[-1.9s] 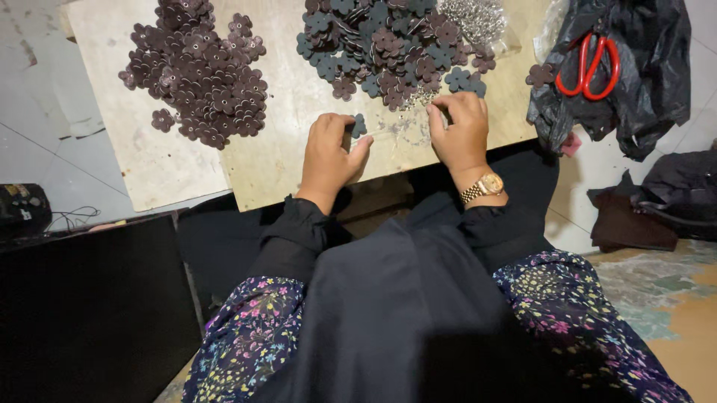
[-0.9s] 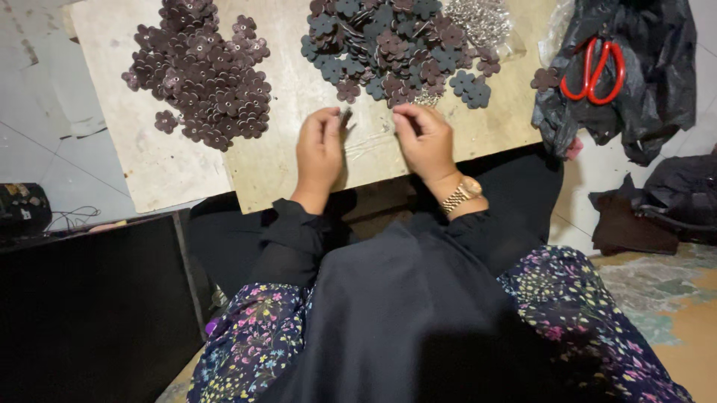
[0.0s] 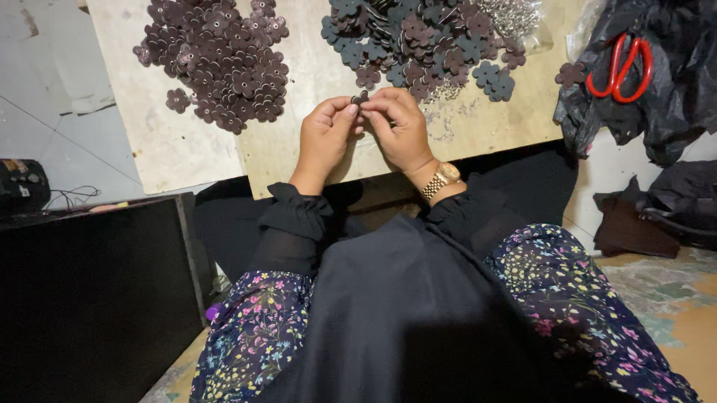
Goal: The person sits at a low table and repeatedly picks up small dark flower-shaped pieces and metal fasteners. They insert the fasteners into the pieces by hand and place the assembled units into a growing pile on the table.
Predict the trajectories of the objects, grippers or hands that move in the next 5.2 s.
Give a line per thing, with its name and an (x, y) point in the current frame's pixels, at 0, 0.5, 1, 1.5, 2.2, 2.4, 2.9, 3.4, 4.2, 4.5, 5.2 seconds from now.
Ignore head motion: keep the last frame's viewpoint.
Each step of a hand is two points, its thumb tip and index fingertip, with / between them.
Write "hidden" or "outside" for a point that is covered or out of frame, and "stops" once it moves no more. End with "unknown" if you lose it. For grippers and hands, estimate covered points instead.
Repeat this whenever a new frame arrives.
dark leather flower piece: (360, 100) (360, 103) (359, 108) (355, 117) (247, 106) hidden hidden hidden hidden hidden hidden
dark leather flower piece: (353, 56) (353, 56) (353, 56) (353, 56) (353, 56) (353, 56) (350, 60) (347, 63) (372, 102) (369, 104) (375, 105)
left hand: (352, 108)/(357, 102) (351, 111)/(356, 106) (352, 115)/(356, 109) (349, 118)/(349, 113) (255, 112)/(251, 101) (245, 104)/(223, 89) (365, 72)/(365, 47) (337, 74)/(333, 61) (364, 111)/(370, 108) stops
right hand: (369, 113)/(368, 107) (365, 114)/(369, 108) (366, 114)/(367, 102) (421, 108)/(419, 98) (456, 91)/(460, 89) (454, 94)/(459, 89) (453, 94)/(457, 91) (460, 91)/(461, 88) (383, 110)/(385, 101) (383, 117)/(377, 103) (384, 114)/(386, 109)

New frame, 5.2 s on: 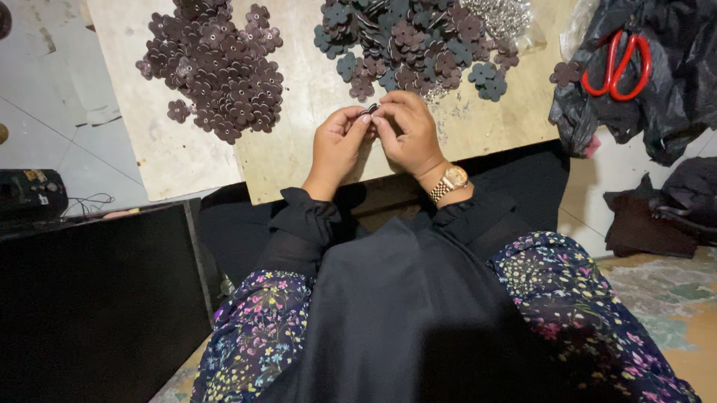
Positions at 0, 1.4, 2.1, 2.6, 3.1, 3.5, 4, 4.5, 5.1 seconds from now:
dark leather flower piece: (371, 110) (252, 118) hidden hidden hidden hidden hidden hidden hidden
dark leather flower piece: (348, 67) (348, 67) (335, 78) (326, 85) (364, 107) (367, 109) (370, 112) (369, 115) (369, 124)
dark leather flower piece: hidden hidden hidden (320, 74) (339, 93) stops
left hand: (364, 119)/(368, 112) (259, 124)/(255, 113) (347, 84)/(355, 58) (326, 96)/(317, 79) (359, 117)/(362, 110) (361, 118)/(367, 115) (364, 120)/(369, 116) (362, 123)/(368, 118) (361, 131)/(364, 125)
right hand: (379, 119)/(381, 113) (459, 95)/(463, 95) (459, 98)/(462, 95) (461, 95)/(463, 89) (387, 119)/(387, 112) (376, 120)/(374, 112) (376, 121)/(379, 118) (376, 123)/(380, 120) (402, 118)/(399, 110)

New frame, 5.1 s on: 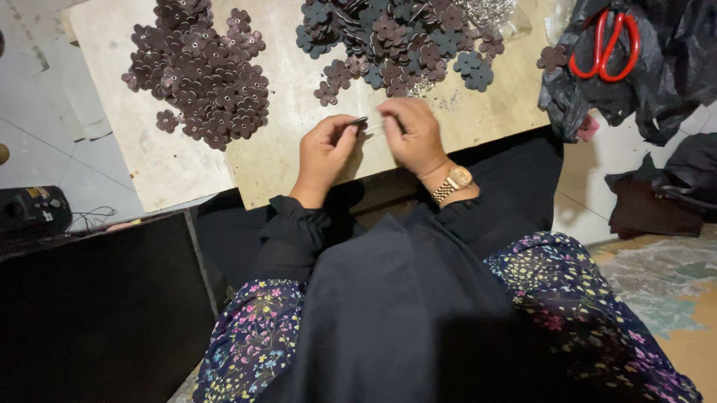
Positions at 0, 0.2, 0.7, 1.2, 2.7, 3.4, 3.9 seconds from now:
dark leather flower piece: (358, 122) (324, 125) (231, 120) hidden hidden hidden hidden
dark leather flower piece: (326, 93) (326, 93) (326, 93) (327, 91) (363, 114) (367, 117) (355, 124)
left hand: (352, 129)/(354, 123) (321, 129)/(321, 123) (240, 122)/(228, 113) (326, 103)/(311, 84) (359, 122)/(365, 118) (361, 124)/(368, 120) (351, 128)/(352, 122)
right hand: (391, 113)/(388, 106) (436, 98)/(437, 82) (437, 97)/(441, 96) (444, 101)/(441, 90) (373, 121)/(376, 115) (373, 122)/(380, 114) (420, 98)/(420, 91)

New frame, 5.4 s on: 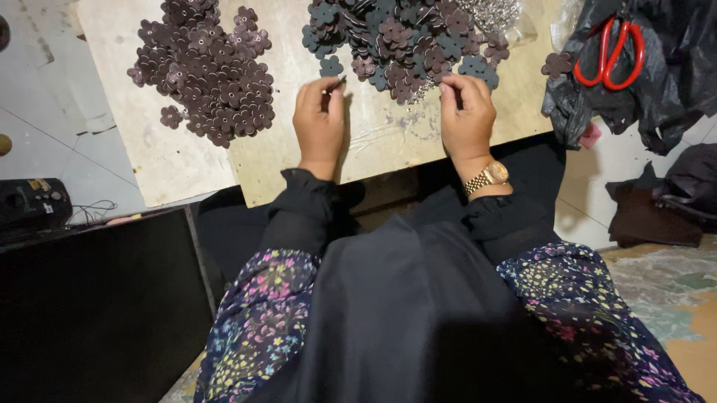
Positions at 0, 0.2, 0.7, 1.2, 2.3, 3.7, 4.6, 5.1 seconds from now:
dark leather flower piece: (337, 83) (362, 105) (373, 113) (373, 114) (329, 125) hidden hidden hidden
bunch of leather flower pieces: hidden hidden hidden hidden hidden hidden (211, 15) (231, 41)
left hand: (341, 89)/(338, 80) (358, 113)/(360, 102) (367, 119)/(373, 118) (370, 120)/(376, 119) (325, 131)/(327, 125) (235, 16)/outside (224, 20)/(218, 14) (272, 80)/(266, 78)
right hand: (444, 88)/(446, 81) (426, 99)/(426, 93) (381, 124)/(376, 117) (382, 123)/(384, 118) (424, 104)/(426, 94) (430, 106)/(429, 101) (428, 110)/(427, 103) (426, 105)/(427, 97)

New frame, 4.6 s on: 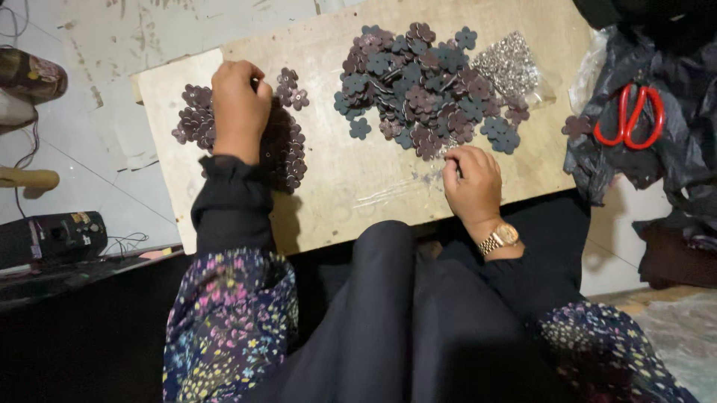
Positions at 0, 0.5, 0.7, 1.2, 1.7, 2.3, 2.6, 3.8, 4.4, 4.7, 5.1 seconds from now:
dark leather flower piece: (360, 128) (360, 128) (360, 128) (360, 128) (361, 129) (376, 157) (381, 157) (394, 160) stops
bunch of leather flower pieces: (253, 83) (270, 107) stops
left hand: (262, 83)/(258, 79) (303, 135)/(298, 133) (317, 115)/(311, 97) (359, 137)/(344, 124) (369, 136)/(355, 125) (364, 154)/(370, 143) (377, 158)/(383, 152) (389, 162)/(391, 155) stops
right hand: (450, 162)/(449, 155) (448, 157)/(449, 150) (446, 157)/(450, 148) (446, 155)/(454, 145) (449, 151)/(457, 139) (454, 149)/(456, 146) (426, 160)/(428, 157) (396, 169)/(402, 166) (400, 167)/(403, 162) (402, 166)/(403, 162) (407, 162)/(408, 159)

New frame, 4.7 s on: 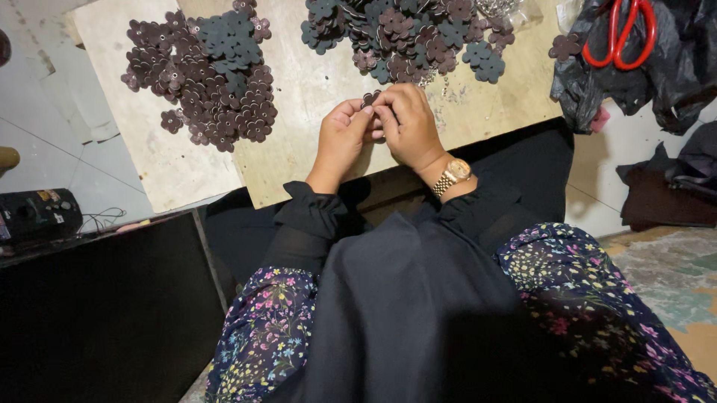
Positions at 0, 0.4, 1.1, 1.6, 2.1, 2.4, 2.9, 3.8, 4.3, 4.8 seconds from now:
dark leather flower piece: (371, 100) (370, 98) (374, 100) (376, 104) (382, 108) (314, 103) hidden hidden hidden hidden
left hand: (367, 108)/(374, 105) (367, 107)/(370, 102) (371, 111)/(374, 104) (371, 115)/(374, 105) (375, 115)/(376, 108) (316, 113)/(317, 105) (299, 97)/(287, 81) (362, 111)/(362, 106) (369, 114)/(372, 109) (371, 117)/(377, 112)
right hand: (380, 108)/(382, 102) (386, 103)/(387, 99) (383, 106)/(384, 101) (381, 109)/(386, 99) (444, 87)/(455, 78) (449, 82)/(452, 81) (449, 84)/(452, 79) (379, 121)/(374, 112) (382, 115)/(383, 109) (385, 115)/(388, 103)

